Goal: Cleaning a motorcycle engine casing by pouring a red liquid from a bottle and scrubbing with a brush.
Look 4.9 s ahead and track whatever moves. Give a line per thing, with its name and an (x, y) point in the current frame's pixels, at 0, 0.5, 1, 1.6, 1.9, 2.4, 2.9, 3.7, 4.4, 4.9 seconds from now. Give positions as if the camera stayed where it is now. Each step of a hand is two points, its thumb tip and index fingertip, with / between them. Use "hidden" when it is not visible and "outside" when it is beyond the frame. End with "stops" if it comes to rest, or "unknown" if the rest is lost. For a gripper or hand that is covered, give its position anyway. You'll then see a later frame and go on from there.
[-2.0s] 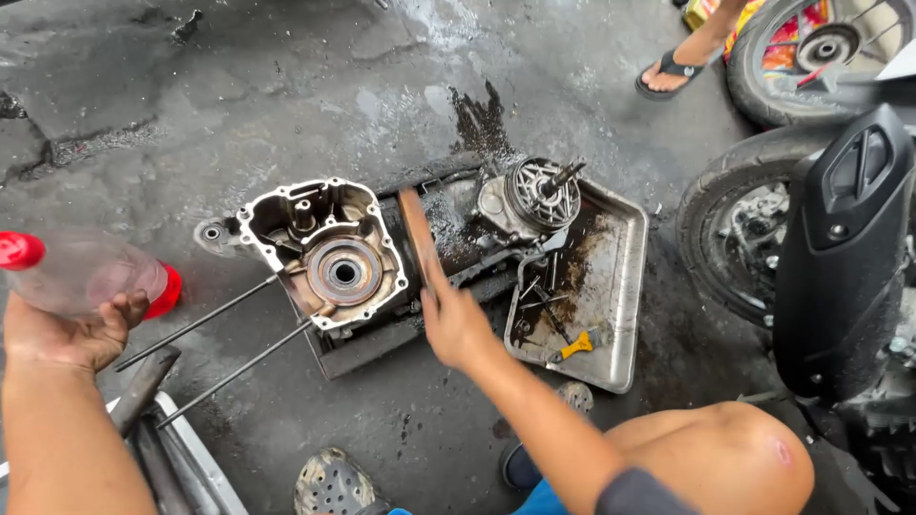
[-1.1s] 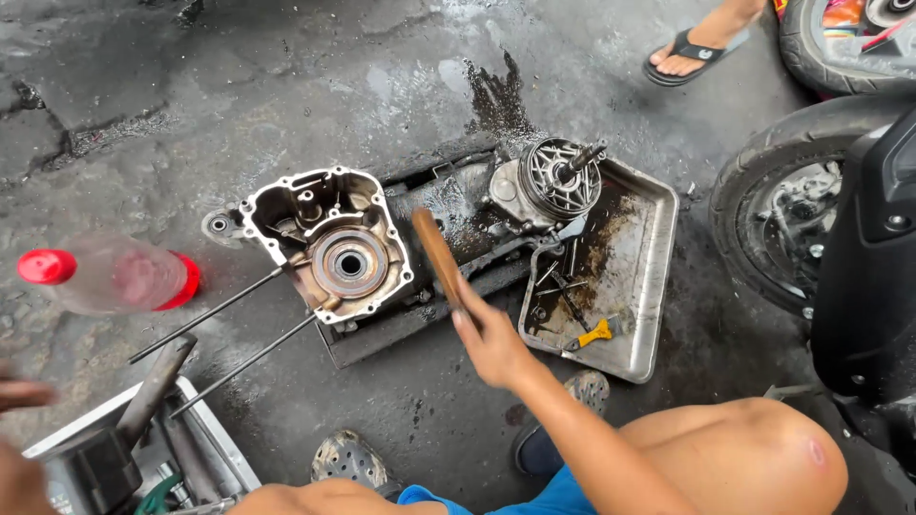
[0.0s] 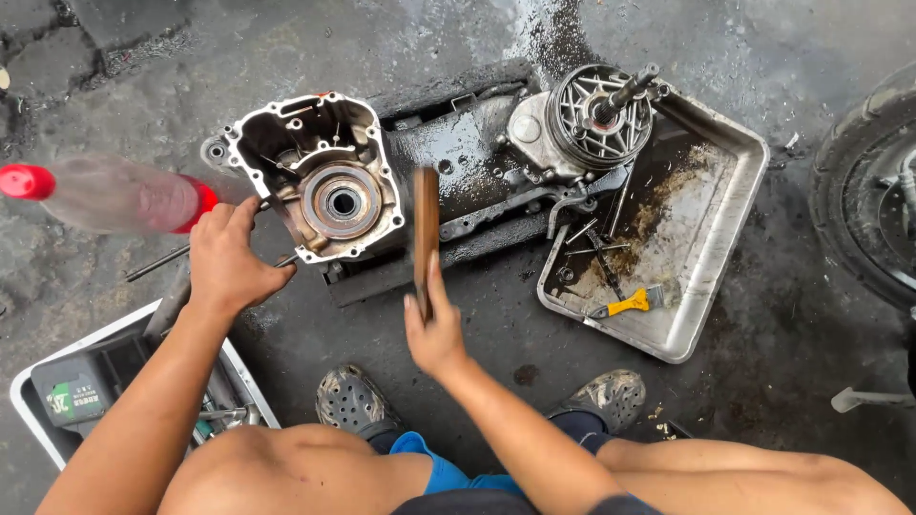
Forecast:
wooden-handled wire brush: (425, 240) (438, 147) (424, 145) (491, 151) (490, 156) (559, 143) (849, 306) (494, 119) (474, 89) (476, 85)
left hand: (285, 267)/(256, 205) (296, 266)/(263, 203) (296, 273)/(264, 204) (306, 280)/(267, 201) (299, 277)/(263, 197) (298, 278)/(259, 197) (369, 328)/(359, 260) (292, 282)/(252, 221) (317, 292)/(283, 228) (334, 284)/(276, 257)
right hand: (413, 329)/(435, 288) (460, 197)/(461, 153) (449, 239)/(444, 197) (499, 222)/(498, 171) (499, 223)/(497, 176) (561, 230)/(576, 194) (798, 256)/(792, 270) (521, 174)/(511, 122) (486, 163)/(501, 116) (492, 153)/(502, 111)

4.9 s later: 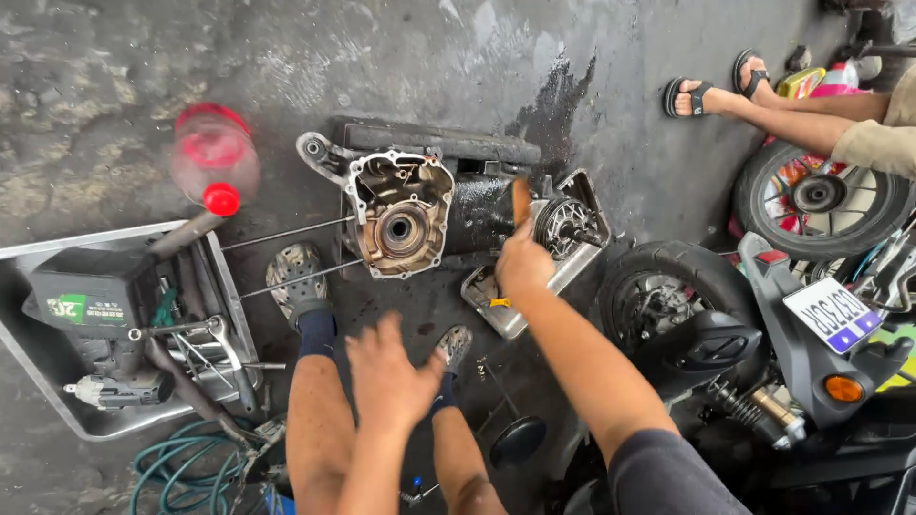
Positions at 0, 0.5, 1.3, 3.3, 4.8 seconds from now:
wooden-handled wire brush: (521, 212) (522, 222) (567, 202) (566, 195) (488, 244)
left hand: (440, 356)/(394, 315) (467, 396)/(440, 364) (473, 375)/(449, 347) (448, 369)/(441, 339) (462, 395)/(452, 369)
right hand: (513, 266)/(526, 237) (527, 268)/(535, 233) (562, 227)/(566, 215) (556, 222)/(569, 207) (484, 290)/(497, 264)

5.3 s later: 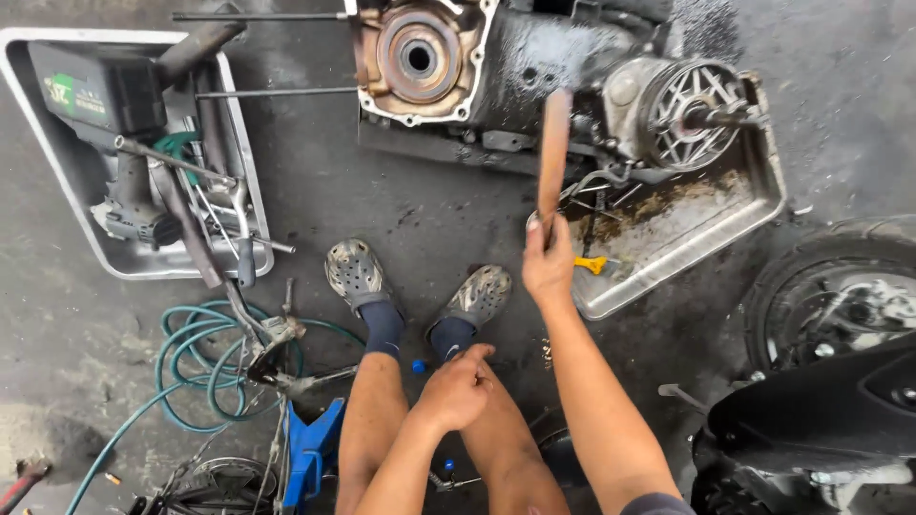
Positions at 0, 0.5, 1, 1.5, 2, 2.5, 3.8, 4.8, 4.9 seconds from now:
wooden-handled wire brush: (552, 164) (521, 98) (544, 64) (543, 63) (540, 139) (563, 121) (657, 122) (655, 134) (650, 133)
left hand: (479, 381)/(490, 349) (483, 400)/(488, 370) (475, 401)/(494, 372) (488, 387)/(501, 358) (484, 386)/(498, 361) (494, 395)/(507, 374) (502, 394)/(509, 363) (496, 376)/(504, 344) (497, 376)/(505, 346)
right hand: (533, 223)/(550, 213) (473, 166)/(490, 170) (503, 150)/(525, 134) (504, 163)/(526, 146) (514, 227)/(517, 229) (541, 220)/(565, 192) (662, 193)/(705, 193) (664, 191)/(714, 192) (651, 189)/(696, 191)

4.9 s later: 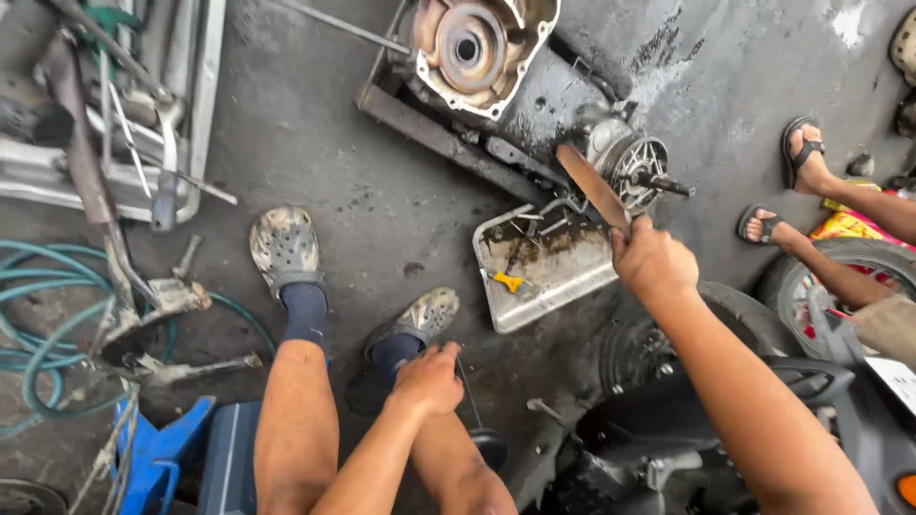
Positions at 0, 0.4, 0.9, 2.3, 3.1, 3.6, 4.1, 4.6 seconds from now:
clear plastic bottle with red cap: hidden hidden hidden (426, 51) (434, 192) (404, 233) (399, 216) (404, 207)
wooden-handled wire brush: (595, 190) (591, 199) (608, 282) (530, 307) stops
yellow-handled paintbrush: (510, 282) (510, 282) (510, 282) (509, 277) (542, 304) (630, 314) (577, 111) (566, 158)
left hand: (452, 373)/(454, 346) (449, 383)/(450, 356) (425, 345)/(429, 320) (632, 228)/(674, 141) (468, 257)/(478, 197) (502, 276)/(486, 271) (484, 248)/(471, 271) (477, 236)/(473, 256)
right hand: (611, 231)/(636, 240) (611, 236)/(632, 244) (594, 324)/(590, 344) (494, 282)/(498, 270) (529, 290)/(525, 291) (614, 290)/(619, 277) (582, 107)/(573, 95) (568, 146)/(556, 141)

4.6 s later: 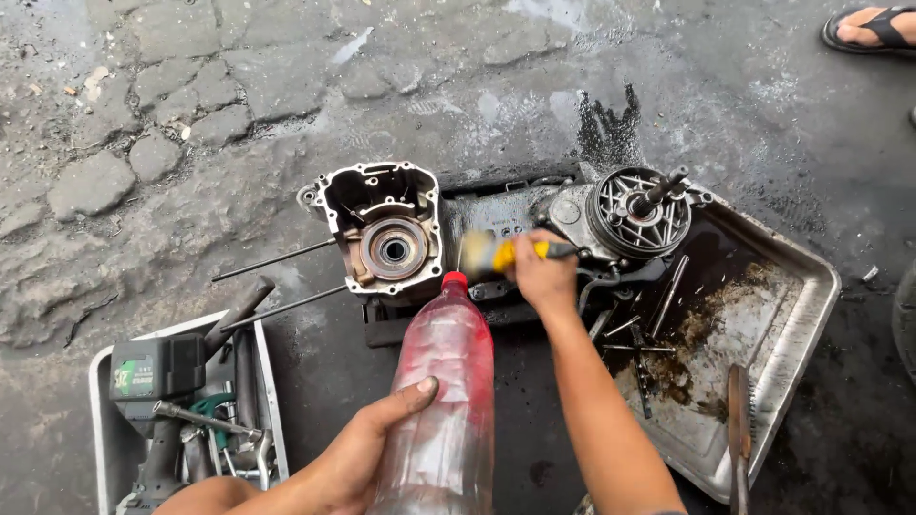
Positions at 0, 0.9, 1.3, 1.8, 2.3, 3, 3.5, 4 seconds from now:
clear plastic bottle with red cap: (438, 408) (427, 403) (431, 415) (446, 422) (440, 412) (456, 426) (460, 430) (450, 411)
yellow-handled paintbrush: (512, 252) (499, 216) (484, 202) (489, 208) (500, 265) (511, 239) (573, 290) (503, 280)
left hand: (435, 386)/(463, 412) (414, 361)/(455, 387) (415, 362)/(456, 389) (433, 385)/(472, 407) (432, 394)/(466, 414) (457, 394)/(481, 427) (461, 424)/(484, 452) (439, 418)/(480, 433)
right hand: (525, 242)/(516, 248) (501, 207)/(497, 206) (495, 201)/(487, 203) (499, 208)/(494, 215) (503, 247)/(498, 251) (516, 232)/(508, 244) (566, 283)/(564, 285) (540, 267)/(536, 274)

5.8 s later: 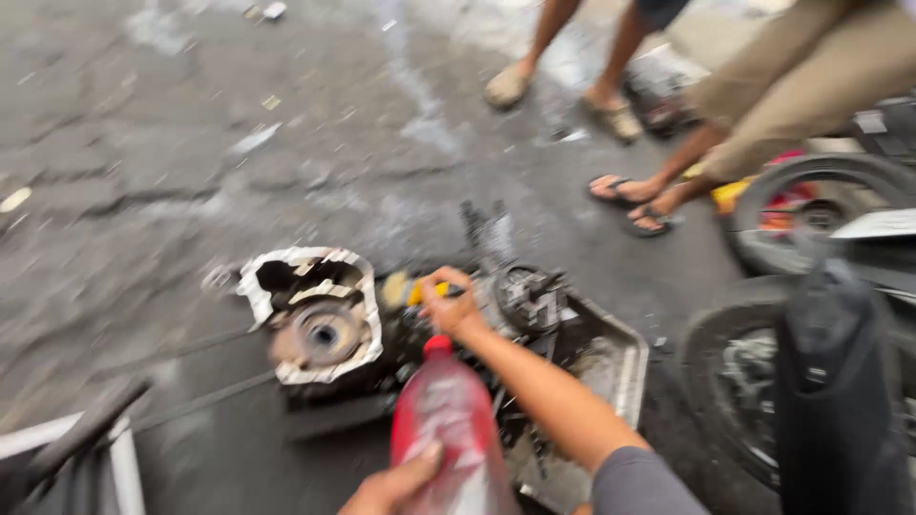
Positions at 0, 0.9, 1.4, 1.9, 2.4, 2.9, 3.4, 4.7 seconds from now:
clear plastic bottle with red cap: (448, 436) (427, 488) (411, 483) (416, 497) (396, 503) outside outside (372, 475)
yellow-handled paintbrush: (422, 292) (422, 327) (410, 320) (425, 339) (464, 337) (403, 387) (424, 363) (407, 282)
left hand: (438, 448)/(472, 469) (424, 461)/(447, 498) (404, 456)/(428, 490) (417, 482)/(435, 511) (397, 491)/(419, 505) outside outside (354, 487)/(387, 510)
right hand: (423, 280)/(427, 297) (427, 318)/(428, 337) (410, 312)/(412, 326) (427, 328)/(427, 338) (465, 327)/(468, 337) (401, 389)/(396, 381) (430, 358)/(431, 369) (402, 270)/(407, 282)

